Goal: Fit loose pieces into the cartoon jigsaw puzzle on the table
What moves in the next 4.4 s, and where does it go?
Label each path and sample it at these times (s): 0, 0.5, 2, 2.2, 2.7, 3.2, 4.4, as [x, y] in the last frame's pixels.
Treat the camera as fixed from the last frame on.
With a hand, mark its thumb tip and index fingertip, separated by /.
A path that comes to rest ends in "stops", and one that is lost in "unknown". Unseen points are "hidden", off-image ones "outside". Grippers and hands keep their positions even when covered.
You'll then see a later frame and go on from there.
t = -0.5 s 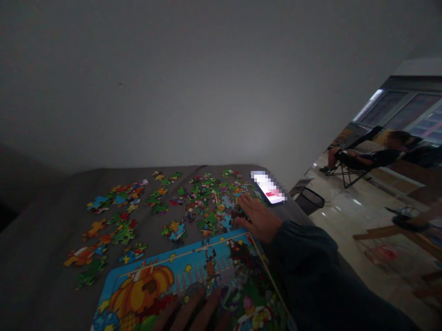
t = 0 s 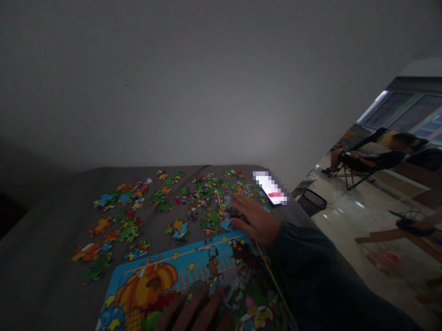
right hand: [230, 222]/[229, 203] [207, 204]/[207, 204] [247, 294]/[242, 294] [247, 305]/[238, 297] [251, 301]/[238, 298] [255, 283]/[243, 280] [251, 273]/[242, 271]

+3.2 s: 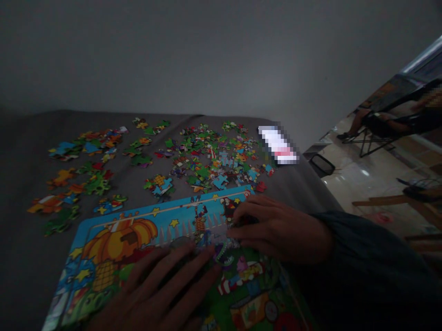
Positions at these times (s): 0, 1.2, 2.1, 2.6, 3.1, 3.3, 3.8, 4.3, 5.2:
left hand: [193, 304]/[219, 273] [187, 302]/[214, 272] [190, 303]/[215, 272] [193, 303]/[217, 272] [203, 321]/[216, 273] [202, 321]/[216, 274] [193, 315]/[212, 266] [110, 180]/[124, 168] [232, 207]/[230, 183]
right hand: [243, 244]/[229, 239] [240, 234]/[229, 231] [243, 234]/[230, 230] [240, 238]/[227, 233] [239, 241]/[223, 240] [238, 241]/[220, 233] [236, 234]/[220, 225] [237, 220]/[222, 213] [249, 198]/[232, 176]

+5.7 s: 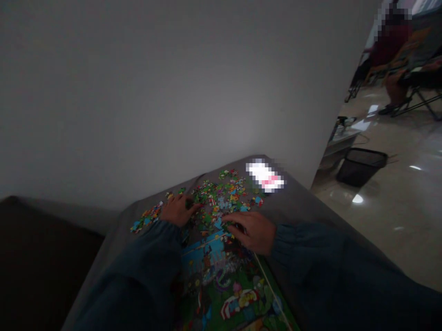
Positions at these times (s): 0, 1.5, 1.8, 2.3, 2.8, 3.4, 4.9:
green and gray jigsaw piece: hidden hidden hidden hidden hidden [234, 176] [184, 288]
left hand: [199, 202]/[193, 201] [227, 178]/[225, 173] [235, 181]/[233, 177] [239, 181]/[237, 179] [241, 179]/[239, 178] [238, 177]/[236, 176] [183, 313]/[193, 316]
right hand: [229, 228]/[220, 221] [228, 233]/[219, 227] [229, 232]/[221, 229] [230, 234]/[222, 230] [230, 234]/[223, 230] [231, 232]/[223, 229] [197, 294]/[184, 287]

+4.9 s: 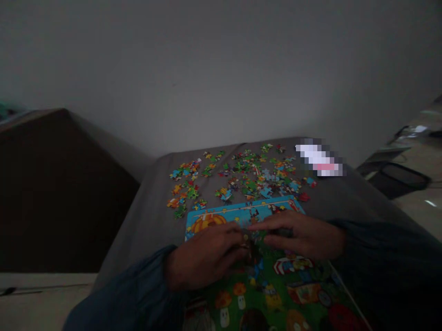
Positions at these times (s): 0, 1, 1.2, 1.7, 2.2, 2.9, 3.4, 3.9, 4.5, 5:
left hand: [248, 253]/[252, 259] [244, 235]/[257, 235] [243, 233]/[253, 230] [234, 230]/[239, 222] [241, 240]/[247, 229] [237, 247]/[234, 243] [238, 245]/[244, 234] [237, 245]/[240, 238] [241, 236]/[243, 234] [238, 243]/[247, 248]
right hand: [265, 241]/[245, 232] [264, 256]/[254, 255] [263, 251]/[254, 251] [264, 249]/[257, 251] [263, 252]/[257, 255] [262, 256]/[260, 261] [262, 253]/[258, 257] [262, 256]/[256, 260] [260, 263]/[248, 253] [260, 260]/[250, 253]

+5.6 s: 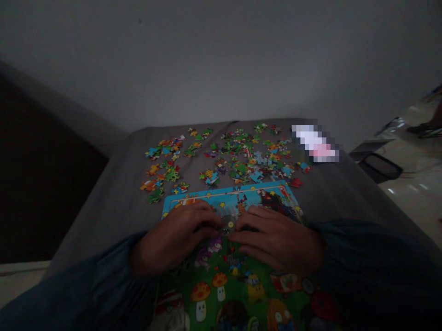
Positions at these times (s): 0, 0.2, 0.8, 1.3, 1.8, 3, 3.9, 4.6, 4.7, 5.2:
green and gray jigsaw piece: [226, 227] [225, 227] [207, 219] [207, 218] [209, 222] [216, 229] [219, 230] [220, 226] [220, 226] hidden
left hand: [216, 230]/[224, 232] [217, 230]/[224, 232] [204, 223]/[210, 211] [201, 223]/[206, 216] [202, 226]/[207, 216] [214, 241]/[222, 221] [211, 231]/[219, 219] [208, 224]/[219, 217] [211, 222]/[220, 219] [234, 265]/[242, 260]
right hand: [241, 252]/[231, 242] [242, 250]/[231, 240] [240, 273]/[230, 245] [238, 266]/[229, 240] [242, 266]/[231, 248] [241, 270]/[234, 244] [238, 258]/[232, 244] [241, 246]/[232, 238] [242, 242]/[234, 236] [253, 223]/[245, 220]

